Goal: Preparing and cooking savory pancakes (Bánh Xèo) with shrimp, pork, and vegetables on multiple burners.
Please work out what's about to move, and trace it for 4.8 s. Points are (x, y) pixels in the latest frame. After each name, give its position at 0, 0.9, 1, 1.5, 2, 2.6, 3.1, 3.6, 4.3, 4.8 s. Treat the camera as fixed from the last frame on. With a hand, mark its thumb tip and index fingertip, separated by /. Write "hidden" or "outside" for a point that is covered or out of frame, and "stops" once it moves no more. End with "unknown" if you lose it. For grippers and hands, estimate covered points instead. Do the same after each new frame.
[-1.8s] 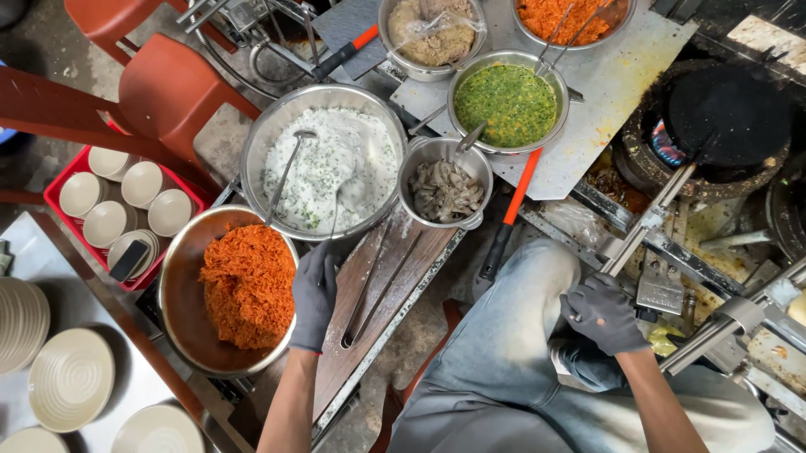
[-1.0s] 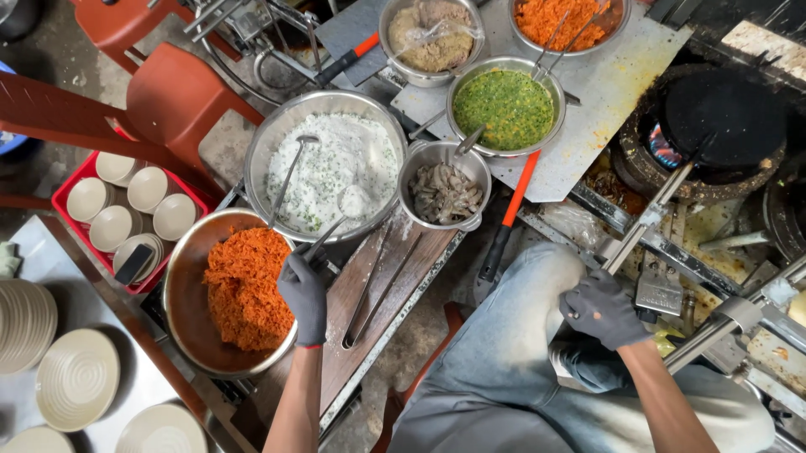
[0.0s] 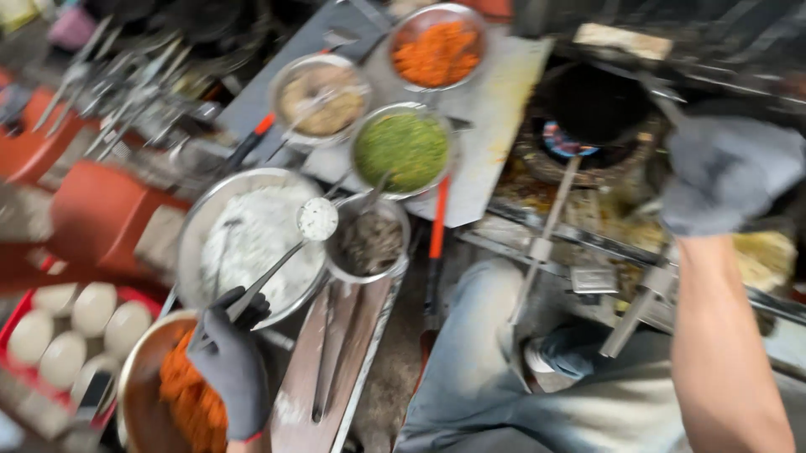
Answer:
steel ladle with round bowl: (286, 257) (674, 65) (680, 65) (687, 55) (666, 51) (641, 59) (306, 220) (444, 141) stops
black cast-iron hinged press with long handles: (622, 94) outside outside (792, 50) (797, 50) (786, 43) (701, 53) (631, 62) (685, 36) (763, 1)
metal serving tongs: (442, 73) (442, 73) (442, 73) (442, 73) (442, 73) (442, 73) (442, 73) (442, 73) (457, 52) (460, 43)
left hand: (219, 307)/(245, 289) (587, 103)/(589, 96) (595, 107)/(596, 97) (597, 102)/(602, 86) (566, 86)/(572, 81) (490, 108)/(504, 106) (253, 272)/(268, 259) (436, 129)/(417, 116) (448, 71)/(437, 63) (446, 65)/(444, 64)

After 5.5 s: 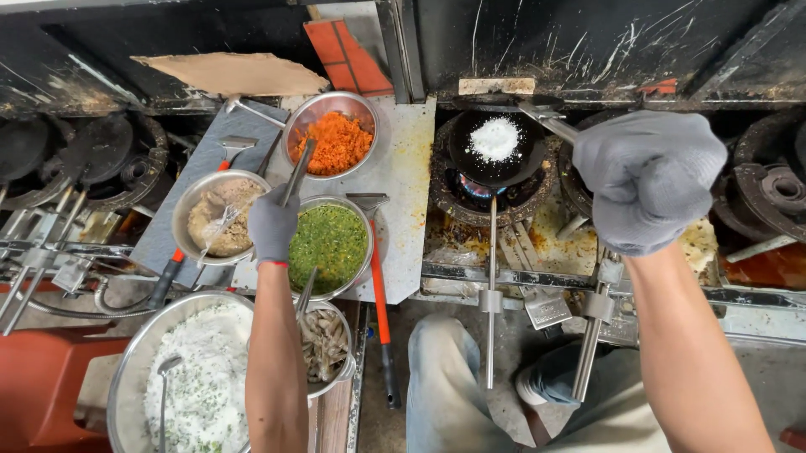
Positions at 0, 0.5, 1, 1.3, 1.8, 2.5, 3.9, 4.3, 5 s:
black cast-iron hinged press with long handles: (495, 147) (509, 147) (547, 141) (523, 137) (543, 133) (524, 117) (563, 139) (551, 135) (497, 153)
metal serving tongs: (297, 174) (295, 148) (451, 161) (470, 151) (480, 148) (338, 147) (486, 150) (478, 147) (337, 172)
left hand: (294, 194)/(287, 182) (287, 187)/(276, 169) (430, 193)/(430, 174) (453, 183)/(450, 164) (462, 184)/(452, 160) (327, 168)/(321, 171) (467, 181)/(458, 160) (457, 184)/(448, 165) (431, 276)/(417, 250)
right hand: (715, 211)/(643, 201) (733, 208)/(649, 199) (675, 97)/(615, 154) (586, 121)/(575, 144) (556, 115)/(593, 136) (675, 100)/(621, 144) (574, 105)/(600, 124) (622, 79)/(617, 137) (494, 405)/(497, 388)

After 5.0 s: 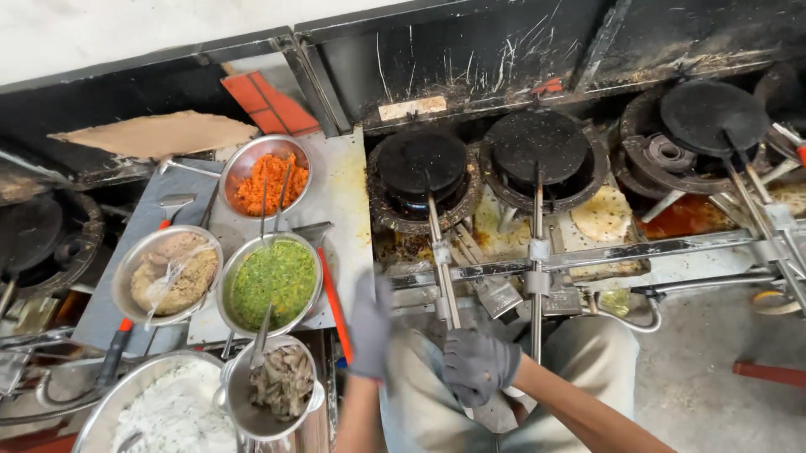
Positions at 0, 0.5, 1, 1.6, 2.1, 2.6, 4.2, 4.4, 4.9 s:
left hand: (388, 287)/(372, 266) (463, 341)/(458, 320) (471, 378)/(471, 370) (467, 342)/(449, 324) (444, 344)/(455, 347) (469, 364)/(473, 361) outside/(417, 443) (470, 383)/(441, 354) (463, 353)/(445, 329)
right hand: (461, 393)/(461, 376) (446, 321)/(461, 295) (453, 326)/(456, 318) (426, 318)/(447, 310) (425, 311)/(439, 321) (434, 316)/(436, 324) stops

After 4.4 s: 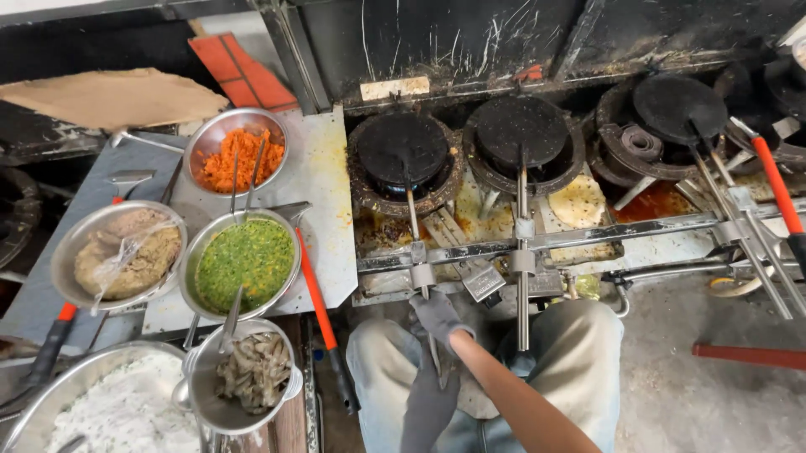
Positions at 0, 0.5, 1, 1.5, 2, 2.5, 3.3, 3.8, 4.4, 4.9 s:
thin metal spoon: hidden hidden hidden hidden hidden hidden hidden hidden (43, 347) (73, 327)
left hand: (445, 361)/(416, 334) (438, 333)/(420, 309) (441, 333)/(420, 312) (443, 332)/(424, 314) (449, 331)/(427, 316) (448, 331)/(431, 319) (210, 348)/(175, 345) (115, 293)/(113, 284) (111, 313)/(105, 301) (83, 296)/(93, 291)
right hand: (412, 296)/(411, 304) (413, 296)/(412, 302) (410, 296)/(411, 306) (415, 294)/(416, 310) (415, 291)/(416, 304) (415, 293)/(417, 306) (380, 336)/(402, 298) (374, 341)/(371, 332) (172, 319)/(164, 284) (166, 322)/(160, 284)

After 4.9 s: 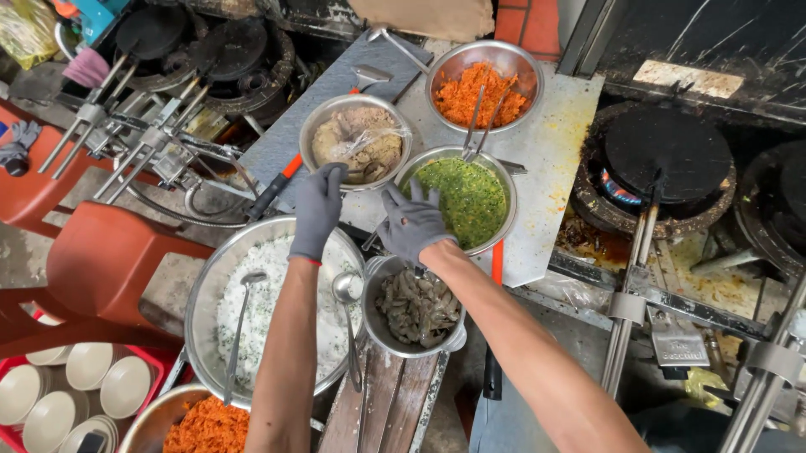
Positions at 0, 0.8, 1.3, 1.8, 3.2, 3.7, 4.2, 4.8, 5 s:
black cast-iron hinged press with long handles: (666, 156) (666, 156) (666, 156) (666, 156) (666, 156) (698, 164) (704, 158) (679, 154) (717, 152)
thin metal spoon: (321, 191) (337, 183) hidden hidden (334, 184) stops
left hand: (338, 169)/(343, 168) (317, 177)/(329, 179) (344, 179)/(349, 174) (348, 185)/(352, 180) (396, 309)/(395, 292) (628, 375)/(616, 376) (619, 381)/(606, 386) (604, 449)/(592, 414) (591, 380)/(586, 358)
right hand: (383, 223)/(388, 187) (378, 226)/(385, 184) (380, 225)/(387, 185) (381, 223)/(389, 184) (676, 355)/(674, 342) (634, 289)/(622, 303) (621, 338)/(621, 348) (590, 320)/(605, 304) (630, 316)/(660, 287)

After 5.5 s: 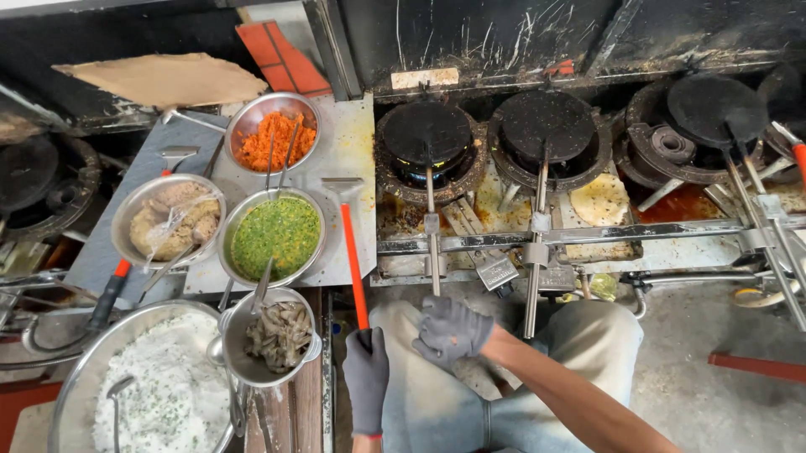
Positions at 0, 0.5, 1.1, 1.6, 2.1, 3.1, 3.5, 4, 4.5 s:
scraper spatula with orange and black handle: (356, 277) (409, 262) (389, 200) (410, 185) (411, 217) (421, 198) (425, 201) (401, 207) (318, 234)
small round pancake: hidden (440, 126) (442, 126) (432, 125) (420, 133) (432, 142) stops
left hand: (374, 327)/(366, 334) (402, 320)/(398, 305) (370, 240)/(371, 223) (400, 209)/(398, 203) (398, 269)/(414, 271) (412, 262)/(399, 241) (413, 274)/(400, 255) (397, 283)/(380, 265) (219, 279)/(206, 280)
right hand: (418, 341)/(440, 339) (443, 48)/(462, 98) (419, 35)/(445, 66) (418, 22)/(432, 61) (439, 7)/(430, 17) outside/(421, 8) outside/(424, 11) (429, 13)/(440, 32) (460, 210)/(483, 224)

